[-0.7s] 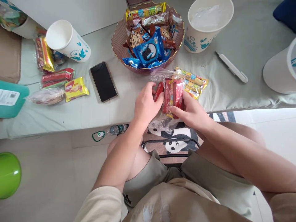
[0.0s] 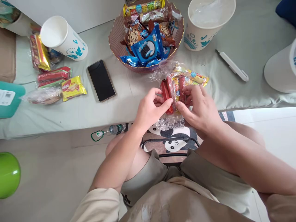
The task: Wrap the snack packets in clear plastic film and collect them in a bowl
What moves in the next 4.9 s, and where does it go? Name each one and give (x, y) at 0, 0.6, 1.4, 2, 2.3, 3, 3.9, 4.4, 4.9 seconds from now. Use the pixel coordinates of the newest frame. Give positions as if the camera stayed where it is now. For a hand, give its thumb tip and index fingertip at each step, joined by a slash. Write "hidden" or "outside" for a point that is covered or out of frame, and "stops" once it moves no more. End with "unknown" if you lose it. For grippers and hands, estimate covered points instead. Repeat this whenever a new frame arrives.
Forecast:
bunch of red and yellow snack packets: (173, 94) (182, 90) (179, 103) (167, 103) (177, 97) (138, 22) (134, 30) stops
clear plastic film: (170, 102) (179, 85) hidden (111, 89) (102, 91) (84, 73) (83, 84) (140, 86) (165, 92)
left hand: (171, 99)/(163, 95) (179, 104)/(171, 93) unknown
right hand: (174, 103)/(180, 94) (176, 99)/(181, 80) (183, 91)/(160, 96) (172, 106)/(155, 107) (177, 105)/(167, 99) (138, 34)/(134, 9) (118, 76)/(126, 66) (159, 60)/(167, 73) unknown

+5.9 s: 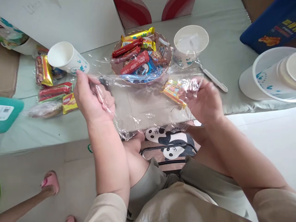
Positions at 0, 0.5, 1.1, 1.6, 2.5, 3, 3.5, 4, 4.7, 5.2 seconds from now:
clear plastic film: (148, 99) (141, 106) (140, 106) (140, 97) (157, 113) (178, 103) (146, 85) (154, 103) (162, 98) (158, 101)
left hand: (70, 70)/(96, 86) (49, 67)/(81, 90) (84, 72)/(97, 93) (101, 75)/(106, 96) (114, 92)/(113, 115) (147, 117)/(142, 124) (109, 80)/(111, 94) (100, 81)/(114, 97) (132, 116)/(131, 111) (104, 106)/(107, 100)
right hand: (201, 84)/(191, 87) (188, 86)/(188, 89) (186, 98)/(188, 86) (193, 104)/(199, 78) (191, 129)/(198, 132) (217, 97)/(224, 97) (191, 108)/(185, 91) (193, 98)/(210, 70) (205, 97)/(222, 71) (217, 93)/(226, 85)

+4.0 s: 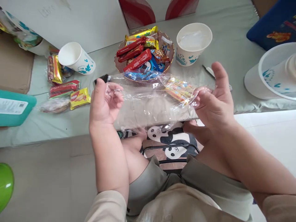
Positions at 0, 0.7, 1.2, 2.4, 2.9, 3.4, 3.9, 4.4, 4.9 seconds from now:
clear plastic film: (155, 99) (162, 93) (157, 95) (159, 99) (153, 99) (139, 112) (148, 115) (180, 80) (183, 86)
left hand: (103, 76)/(117, 92) (133, 110)/(132, 105) (106, 97)/(109, 92) (111, 84)/(114, 79) (114, 82)/(112, 82) (105, 91)/(109, 89) (96, 76)/(103, 79) (176, 103)/(171, 106) (174, 102)/(159, 105)
right hand: (194, 94)/(211, 67) (206, 93)/(223, 67) (217, 88)/(227, 81) (201, 89)/(211, 72) (192, 98)/(206, 72) (184, 100)/(189, 79) (161, 109)/(172, 111) (200, 79)/(195, 93) (213, 77)/(201, 93)

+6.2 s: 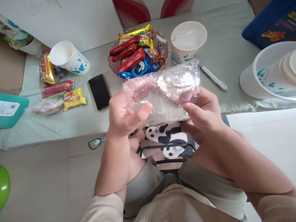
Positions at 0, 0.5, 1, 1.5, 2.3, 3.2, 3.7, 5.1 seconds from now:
clear plastic film: (164, 93) (159, 106) (161, 95) (158, 105) (160, 97) (164, 108) (158, 101) (160, 114)
black smartphone: (100, 92) (100, 92) (100, 92) (100, 92) (100, 92) (100, 92) (100, 92) (108, 93)
left hand: (153, 106)/(155, 81) (149, 93)/(146, 83) (152, 96)/(153, 95) (147, 104)/(149, 100) (146, 103)/(149, 98) (140, 97)/(146, 101) (145, 101)/(143, 83) (119, 92)/(105, 80)
right hand: (182, 106)/(184, 104) (174, 105)/(178, 88) (177, 100)/(185, 79) (174, 109)/(178, 87) (186, 91)/(173, 90) (184, 96)/(179, 105) (166, 109)/(169, 90) (161, 118)/(163, 120)

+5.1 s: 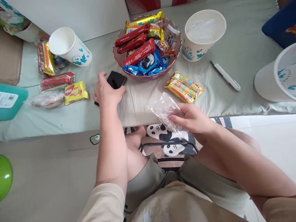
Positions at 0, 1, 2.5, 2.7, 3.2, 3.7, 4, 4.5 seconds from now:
clear plastic film: (167, 113) (176, 98) (220, 6) (196, 34) stops
bundle of yellow snack packets: (184, 88) (184, 88) (184, 88) (184, 88) (184, 88) (184, 88) (184, 88) (177, 100)
clear plastic film: (184, 88) (184, 88) (184, 88) (184, 88) (184, 88) (184, 88) (184, 88) (177, 100)
left hand: (122, 87)/(109, 74) (176, 102)/(173, 105) (145, 88)/(142, 83) (142, 85)/(141, 86) (139, 86)/(142, 90) (126, 82)/(130, 86) (119, 86)/(121, 90) (182, 104)/(179, 101)
right hand: (169, 118)/(171, 119) (175, 101)/(179, 105) (224, 19)/(219, 13) (195, 37)/(203, 38) (186, 36)/(187, 37) unknown

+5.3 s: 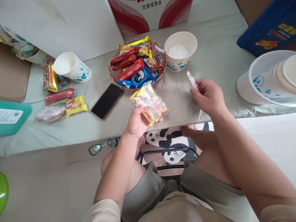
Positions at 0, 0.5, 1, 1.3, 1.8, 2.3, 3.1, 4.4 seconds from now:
bundle of yellow snack packets: (149, 104) (149, 101) (135, 100) (157, 107) (153, 105) (157, 114) (160, 113) (156, 111)
white utility knife: (196, 88) (163, 113) (190, 95) (194, 97) stops
clear plastic film: (149, 104) (149, 101) (135, 100) (158, 108) (156, 108) (158, 136) (160, 97) (180, 109)
left hand: (145, 103)/(154, 102) (136, 96)/(151, 94) (117, 96)/(132, 85) (153, 107)/(158, 97) (146, 98)/(155, 94) (152, 100)/(157, 98) (156, 104)/(162, 98) (147, 104)/(156, 99)
right hand: (190, 90)/(190, 87) (157, 110)/(159, 120) (183, 97)/(185, 98) (167, 111)/(166, 102) (174, 118)/(173, 119) (167, 123)/(168, 121) (163, 114)/(170, 110) (189, 94)/(195, 89)

